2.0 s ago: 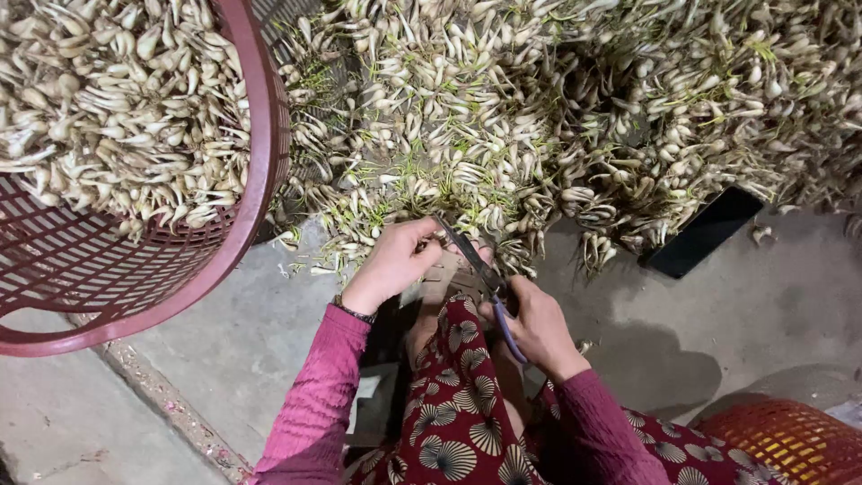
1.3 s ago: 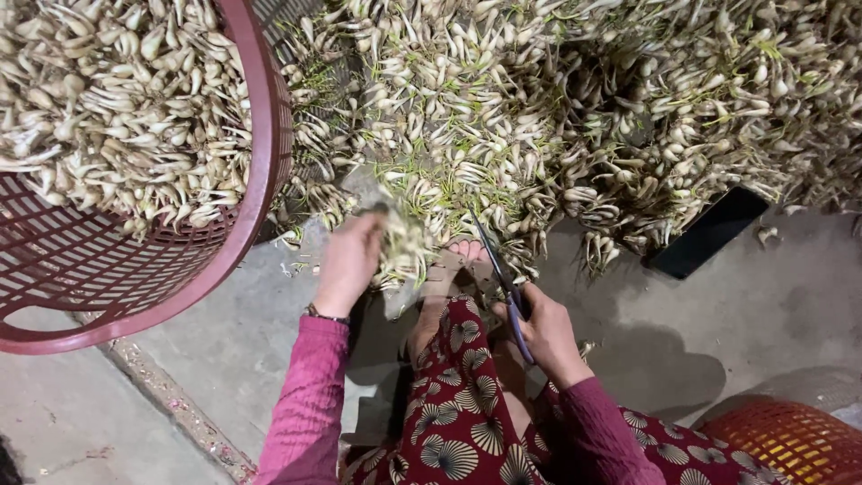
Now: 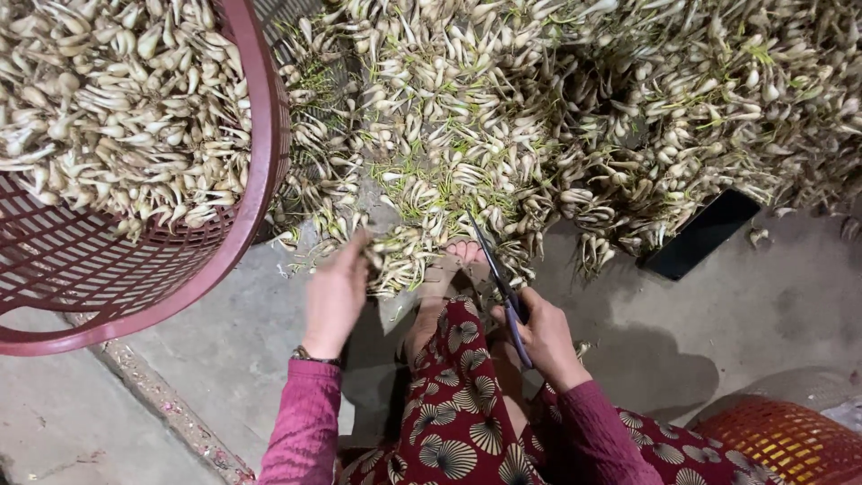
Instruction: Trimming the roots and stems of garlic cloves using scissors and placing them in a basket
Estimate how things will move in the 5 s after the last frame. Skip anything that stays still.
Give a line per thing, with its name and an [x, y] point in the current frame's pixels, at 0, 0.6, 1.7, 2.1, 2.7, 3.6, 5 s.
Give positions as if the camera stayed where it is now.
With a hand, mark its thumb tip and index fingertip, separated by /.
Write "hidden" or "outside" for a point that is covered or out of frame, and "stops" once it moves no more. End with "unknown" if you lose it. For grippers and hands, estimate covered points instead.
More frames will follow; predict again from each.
purple-handled scissors: [506, 294] [505, 295] [472, 300] [502, 324] [526, 364] [546, 376] [547, 378]
left hand: [360, 263]/[368, 235] [323, 259]/[325, 253] [414, 271]/[420, 267] [398, 284]/[398, 275] [450, 320]/[446, 317] [456, 367]/[459, 372] [531, 352]/[532, 338]
right hand: [490, 309]/[516, 317] [490, 313]/[512, 317] [473, 331]/[494, 307] [496, 353]/[516, 342] [552, 382]/[552, 391] [545, 405]/[558, 401] [538, 404]/[552, 379]

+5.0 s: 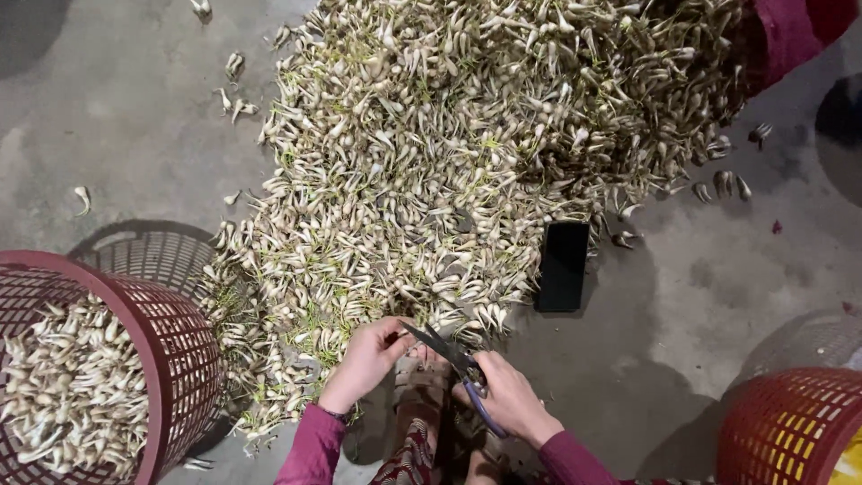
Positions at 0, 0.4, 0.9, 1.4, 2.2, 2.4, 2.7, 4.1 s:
purple-handled scissors: [461, 368] [458, 359] [483, 341] [474, 344] [459, 358] [469, 346] [468, 342] [462, 351]
white garlic clove: hidden hidden hidden [397, 299] [411, 325] hidden hidden hidden
left hand: [409, 342]/[409, 333] [406, 328]/[411, 320] [384, 295]/[386, 281] [398, 306]/[397, 302] [408, 335]/[416, 335] [353, 307]/[360, 313] [316, 294]/[313, 287] [350, 274]/[343, 259]
right hand: [456, 391]/[471, 369] [451, 376]/[470, 379] [472, 357]/[491, 369] [464, 360]/[488, 373] [450, 383]/[478, 378] [459, 371]/[487, 374] [462, 366]/[490, 371] [455, 375]/[477, 377]

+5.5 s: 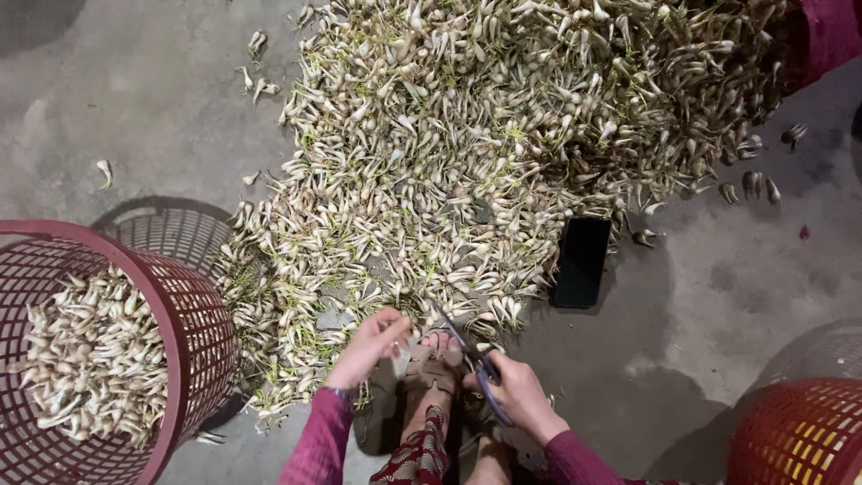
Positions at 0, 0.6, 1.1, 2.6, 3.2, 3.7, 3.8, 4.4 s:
purple-handled scissors: [474, 358] [475, 357] [479, 357] [483, 348] [482, 350] [468, 367] [464, 370] [499, 370]
white garlic clove: hidden hidden hidden hidden [347, 302] [396, 320] [403, 324] hidden
left hand: [408, 319]/[404, 330] [393, 295]/[396, 286] [417, 287]/[423, 281] [386, 300]/[404, 278] [341, 298]/[350, 291] [390, 325]/[401, 312] [399, 328]/[407, 315] [441, 297]/[452, 294]
right hand: [466, 379]/[487, 381] [470, 376]/[485, 373] [472, 371]/[486, 371] [479, 372]/[496, 371] [475, 371]/[493, 371] [463, 388]/[476, 375] [459, 393]/[474, 372] [489, 372]/[502, 381]

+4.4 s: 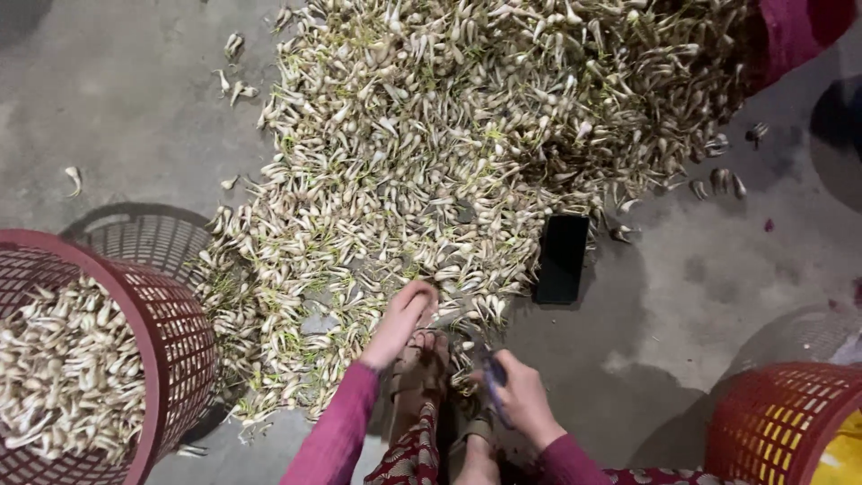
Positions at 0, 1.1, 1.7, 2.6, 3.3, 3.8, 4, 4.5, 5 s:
purple-handled scissors: [488, 368] [467, 361] [465, 371] [500, 342] [461, 367] [482, 351] [479, 348] [485, 351] [489, 349]
white garlic clove: hidden [396, 315] [407, 336] hidden hidden hidden hidden hidden hidden
left hand: [428, 297]/[438, 293] [406, 326]/[410, 311] [412, 352]/[423, 346] [428, 276]/[424, 267] [410, 330]/[417, 314] [150, 338]/[54, 335] [383, 321]/[386, 307] [329, 326]/[312, 288] [400, 323]/[404, 319]
right hand: [478, 370]/[491, 378] [467, 390]/[483, 378] [462, 398]/[475, 372] [491, 364]/[506, 369] [456, 392]/[477, 393] [474, 374]/[497, 384] [474, 373]/[495, 382] [475, 375]/[491, 379] [477, 371]/[495, 371]

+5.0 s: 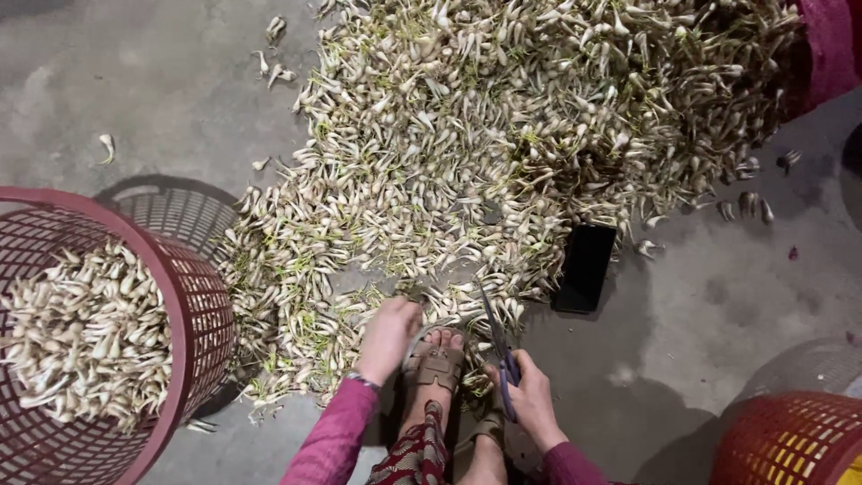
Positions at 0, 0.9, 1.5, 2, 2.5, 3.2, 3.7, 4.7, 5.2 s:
purple-handled scissors: [500, 350] [467, 372] [477, 361] [478, 361] [474, 370] [456, 383] [470, 372] [453, 390] [461, 380]
white garlic clove: hidden hidden hidden hidden [341, 340] [395, 350] hidden hidden hidden
left hand: [414, 317]/[418, 313] [419, 339]/[428, 333] [348, 355]/[357, 352] [358, 334]/[354, 331] [351, 342]/[350, 327] [409, 354]/[413, 344] [363, 336]/[355, 353] [397, 367]/[406, 363] [301, 363]/[302, 335]
right hand: [487, 371]/[505, 372] [463, 396]/[481, 384] [470, 389]/[495, 390] [473, 387]/[494, 387] [466, 394]/[486, 398] [452, 406]/[472, 401] [463, 392]/[484, 396] [449, 414]/[471, 402] [457, 407]/[478, 403]

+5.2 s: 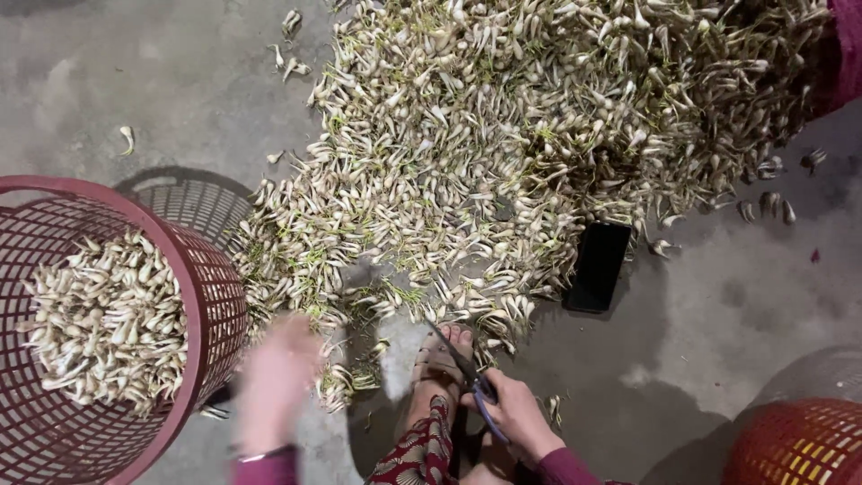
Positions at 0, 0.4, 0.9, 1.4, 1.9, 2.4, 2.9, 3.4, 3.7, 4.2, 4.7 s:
purple-handled scissors: [471, 376] [478, 368] [467, 370] [461, 380] [496, 350] [481, 360] [481, 363] [487, 352] [487, 349] [480, 365] [483, 362]
white garlic clove: hidden hidden [367, 315] [412, 336] hidden hidden hidden hidden hidden hidden hidden
left hand: [312, 353]/[314, 326] [347, 300]/[355, 308] [358, 320]/[364, 301] [410, 339]/[417, 334] [451, 296]/[435, 298] [426, 321]/[437, 309] [431, 335]/[447, 322] [434, 301]/[436, 298] [414, 284]/[413, 275] [416, 312]/[423, 298] [387, 307]/[388, 314]
right hand: [466, 403]/[488, 399] [470, 393]/[494, 392] [465, 398]/[483, 394] [454, 401]/[475, 392] [485, 369]/[501, 378] [477, 381]/[490, 376] [475, 388]/[491, 387] [482, 379]/[501, 388] [484, 379]/[504, 382] [477, 388]/[491, 382] [483, 387]/[494, 381]

